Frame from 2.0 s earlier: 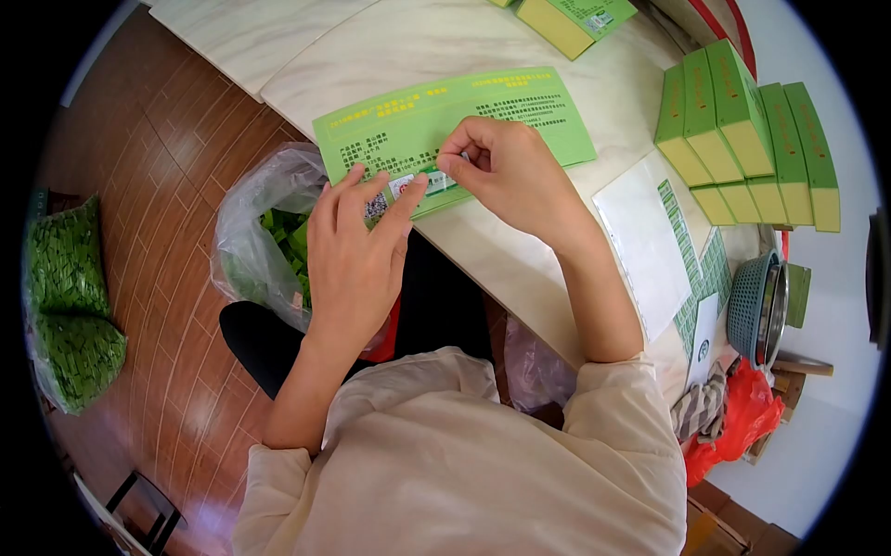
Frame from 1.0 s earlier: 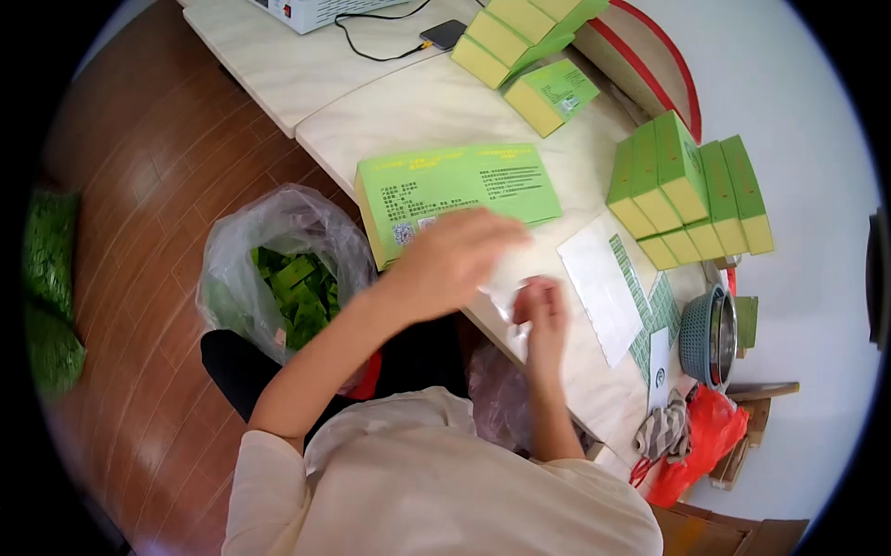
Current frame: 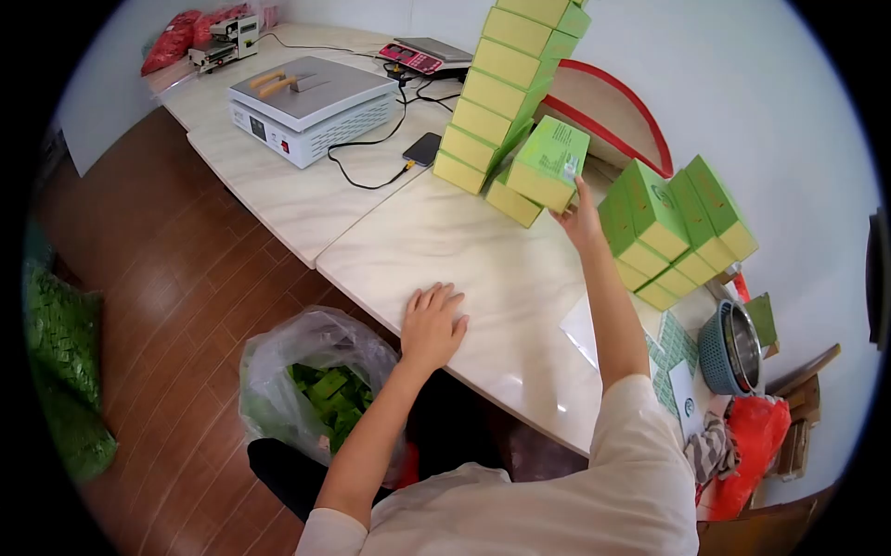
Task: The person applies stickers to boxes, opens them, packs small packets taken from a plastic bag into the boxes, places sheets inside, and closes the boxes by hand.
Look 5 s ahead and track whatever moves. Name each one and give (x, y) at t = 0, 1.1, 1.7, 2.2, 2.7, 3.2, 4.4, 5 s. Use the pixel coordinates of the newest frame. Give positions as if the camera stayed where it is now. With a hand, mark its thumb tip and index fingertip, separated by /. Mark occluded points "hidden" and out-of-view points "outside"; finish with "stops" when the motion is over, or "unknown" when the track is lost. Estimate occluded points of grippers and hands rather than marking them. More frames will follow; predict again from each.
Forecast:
green box with hinged logo lid: (653, 210) (647, 212) (461, 322) (472, 314) (473, 318) (479, 300) (465, 285) (465, 285)
left hand: (464, 319)/(460, 296) (463, 316)/(459, 295) (370, 325)/(369, 307) (422, 370)/(401, 356) (421, 362)/(399, 345) (412, 269)/(407, 261) (331, 380)/(338, 374) (338, 408)/(344, 403)
right hand: (578, 176)/(565, 179) (637, 203)/(668, 201) (517, 371)/(523, 299) (545, 339)/(555, 327) (549, 306)/(555, 309) (585, 256)/(570, 256) unknown

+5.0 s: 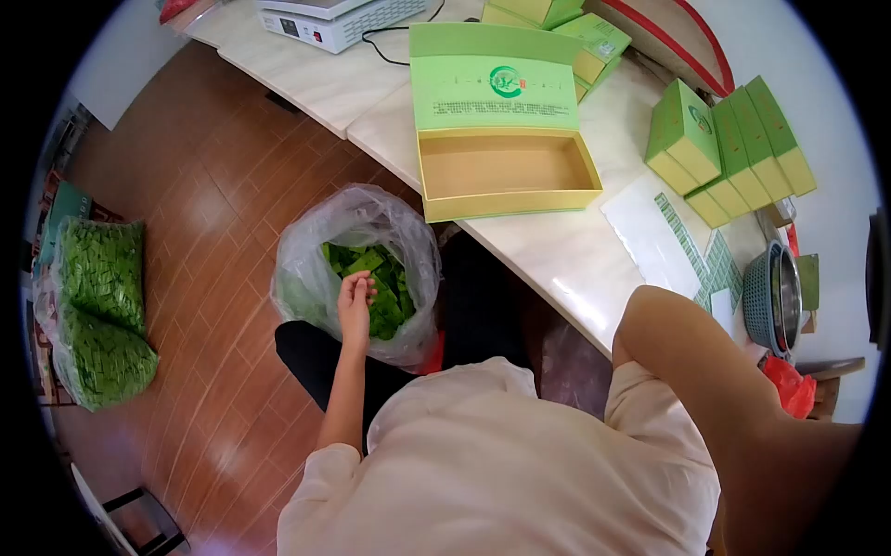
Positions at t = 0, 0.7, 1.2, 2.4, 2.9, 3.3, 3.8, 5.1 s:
bunch of green tea packets: hidden hidden hidden (346, 335) (344, 340) (346, 342) (368, 347) (354, 340)
left hand: (361, 278)/(368, 274) (332, 325)/(337, 321) (357, 317)/(357, 308) (347, 329)/(338, 333) (343, 329)/(342, 337) (325, 329)/(340, 327) (348, 329)/(369, 325) (340, 326)/(350, 327)

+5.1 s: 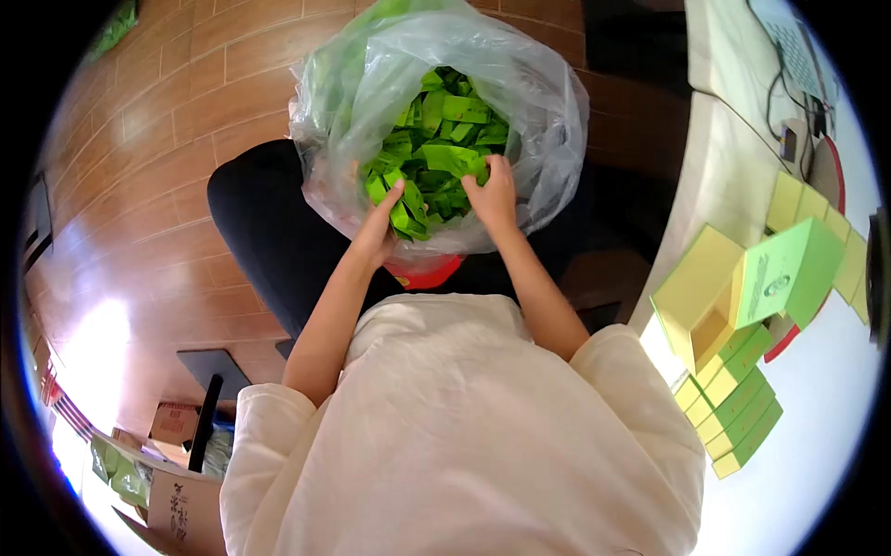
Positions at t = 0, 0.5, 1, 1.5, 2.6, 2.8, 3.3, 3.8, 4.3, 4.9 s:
bunch of green tea packets: (398, 206) (428, 279) (726, 404) (711, 324) (710, 301) (710, 313) stops
bunch of green tea packets: hidden hidden hidden hidden hidden hidden hidden (389, 116) (397, 115) (398, 190)
left hand: (403, 186)/(404, 183) (451, 284)/(427, 223) (747, 429)/(778, 363) (753, 318)/(749, 270) (667, 332)/(696, 278) (511, 186)/(522, 164) (325, 137)/(302, 123) (350, 130)/(338, 120) (343, 135)/(339, 132) (392, 187)/(377, 158)
right hand: (468, 181)/(485, 164) (460, 283)/(456, 249) (752, 402)/(772, 370) (755, 321)/(746, 298) (728, 292)/(735, 287) (735, 325)/(749, 313) (405, 115)/(438, 113) (387, 98)/(418, 109) (394, 113)/(411, 114) (411, 200)/(423, 166)

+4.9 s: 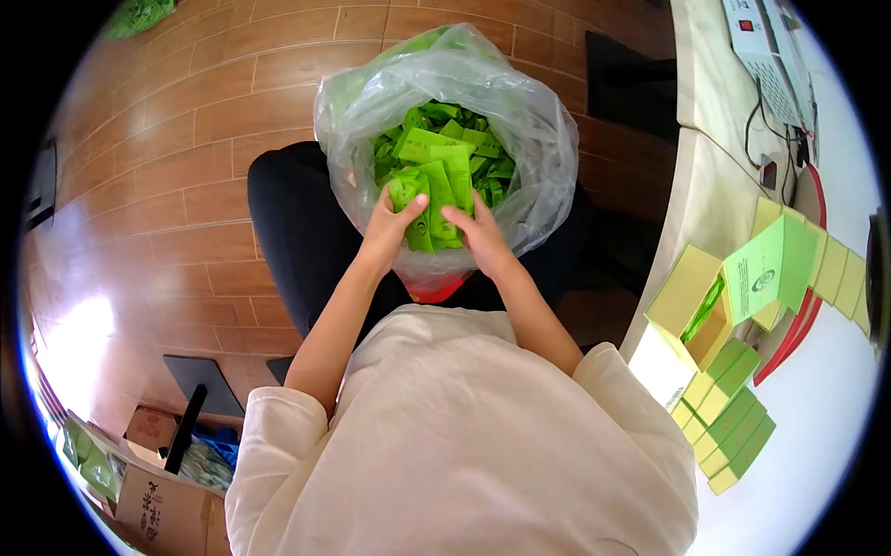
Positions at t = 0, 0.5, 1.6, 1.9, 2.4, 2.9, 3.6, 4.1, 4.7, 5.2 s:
bunch of green tea packets: (429, 202) (434, 215) (401, 218) (402, 209) (425, 201) (662, 329) (709, 339) (708, 333) (688, 327) (689, 343)
left hand: (427, 196)/(411, 173) (435, 210)/(417, 195) (405, 187)/(413, 195) (400, 172)/(407, 181) (422, 177)/(421, 169) (693, 345)/(696, 272) (737, 331)/(737, 295) (740, 311)/(754, 294) (681, 339)/(692, 296) (395, 182)/(400, 178)
right hand: (443, 209)/(451, 184) (445, 225)/(467, 202) (443, 158)/(443, 142) (404, 141)/(423, 121) (464, 176)/(461, 154) (707, 333)/(719, 288) (740, 336)/(732, 313) (725, 323)/(729, 316) (714, 308)/(721, 303) (448, 163)/(457, 156)

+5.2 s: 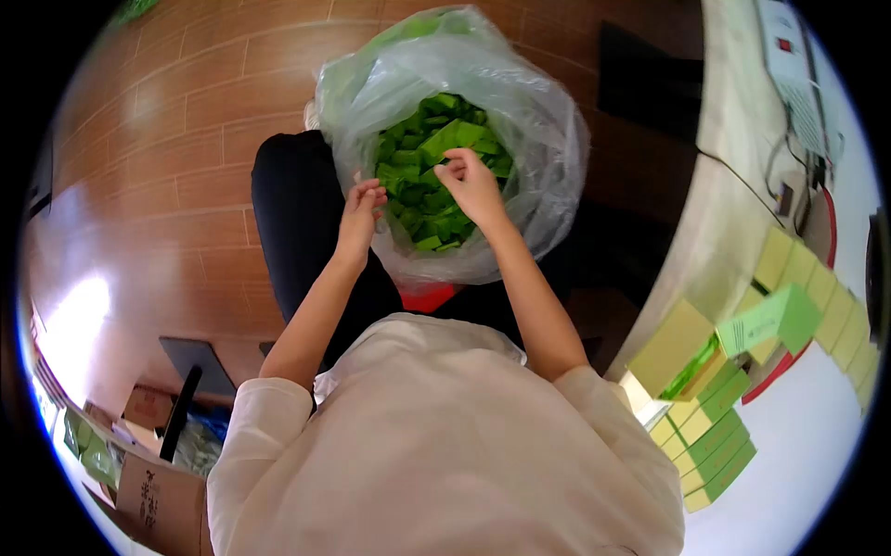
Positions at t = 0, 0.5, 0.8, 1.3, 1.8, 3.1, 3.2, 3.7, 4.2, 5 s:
bunch of green tea packets: hidden (402, 169) (374, 191) (342, 180) (373, 186) (394, 206) (414, 207) (373, 189) (388, 184) (720, 443)
left hand: (378, 188)/(384, 182) (366, 169)/(359, 164) (388, 173)/(392, 172) (356, 171)/(331, 174) (382, 166)/(354, 172) (413, 192)/(384, 175) (427, 198)/(402, 183) (385, 167)/(359, 170) (404, 173)/(376, 153) (716, 455)/(761, 408)
right hand: (435, 169)/(447, 158) (404, 164)/(410, 145) (383, 168)/(377, 155) (394, 161)/(391, 146) (407, 181)/(401, 185) (447, 205)/(431, 193) (434, 199)/(422, 182) (424, 194)/(425, 190) (491, 170)/(486, 151) (739, 453)/(757, 423)

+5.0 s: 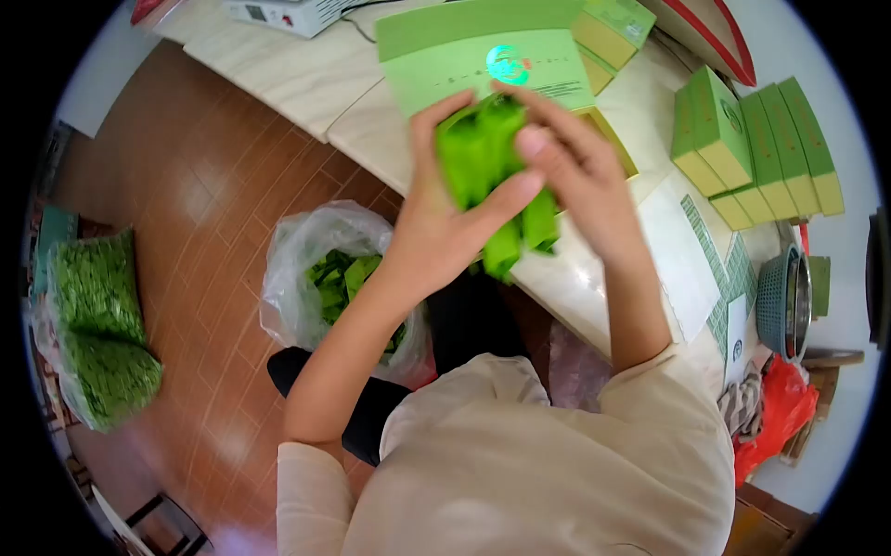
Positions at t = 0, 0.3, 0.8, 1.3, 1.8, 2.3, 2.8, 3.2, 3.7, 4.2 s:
bunch of green tea packets: (497, 181) (588, 142) (593, 149) (568, 178) (550, 156) (545, 176) hidden hidden hidden hidden
left hand: (531, 184)/(465, 101) (600, 120)/(551, 89) (593, 107)/(557, 95) (562, 129)/(548, 116) (588, 217)/(596, 165) (482, 231)/(413, 179) (350, 286)/(333, 272) (313, 345)/(310, 338) (311, 330)/(315, 325) (305, 334)/(311, 331)
right hand: (518, 139)/(501, 97) (602, 102)/(584, 98) (604, 107)/(583, 101) (564, 139)/(564, 136) (574, 126)/(563, 132) (541, 137)/(547, 135) (406, 210)/(405, 188) (338, 289)/(338, 281) (313, 294)/(304, 284) (320, 311)/(323, 309)

